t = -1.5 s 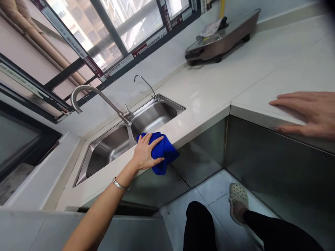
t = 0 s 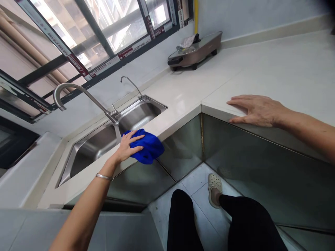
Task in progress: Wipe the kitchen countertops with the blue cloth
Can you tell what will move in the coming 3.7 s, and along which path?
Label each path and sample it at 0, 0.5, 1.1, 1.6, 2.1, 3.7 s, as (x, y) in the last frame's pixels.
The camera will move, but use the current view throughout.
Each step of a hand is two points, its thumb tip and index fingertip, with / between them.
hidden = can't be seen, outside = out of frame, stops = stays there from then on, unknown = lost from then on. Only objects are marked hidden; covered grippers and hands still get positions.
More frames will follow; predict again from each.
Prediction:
blue cloth: (146, 146) (128, 153) (165, 125) (162, 129) (160, 130) outside
left hand: (142, 145)/(143, 136) (121, 150)/(124, 144) (164, 121)/(160, 118) (147, 132)/(144, 122) (143, 129)/(138, 123) (142, 129)/(143, 128)
right hand: (227, 117)/(228, 103) (228, 120)/(226, 105) (231, 118)/(229, 105) (221, 111)/(222, 104) (167, 125)/(170, 116) unknown

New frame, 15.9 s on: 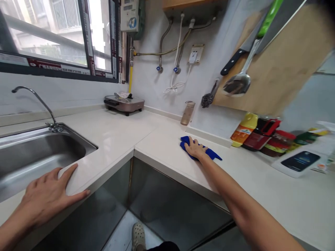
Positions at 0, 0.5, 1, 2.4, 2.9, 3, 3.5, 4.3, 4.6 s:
blue cloth: (198, 149) (137, 139) (120, 150) (288, 226) (226, 188) (213, 183) (160, 157) (171, 167) (212, 193)
right hand: (185, 143)/(190, 138) (123, 139)/(126, 133) (109, 155)/(106, 147) (286, 238)/(273, 211) (223, 201)/(219, 185) (209, 194)/(205, 178) (154, 165)/(153, 152) (172, 178)/(166, 164) (223, 209)/(210, 195)

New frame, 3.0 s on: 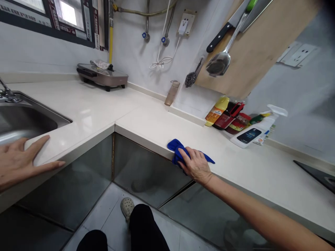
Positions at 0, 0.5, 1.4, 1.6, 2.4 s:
blue cloth: (183, 153) (140, 133) (149, 142) (182, 160) (150, 147)
right hand: (179, 161)/(178, 150) (133, 140)/(133, 129) (150, 151)/(145, 139) (188, 171)/(180, 161) (148, 159)/(135, 155)

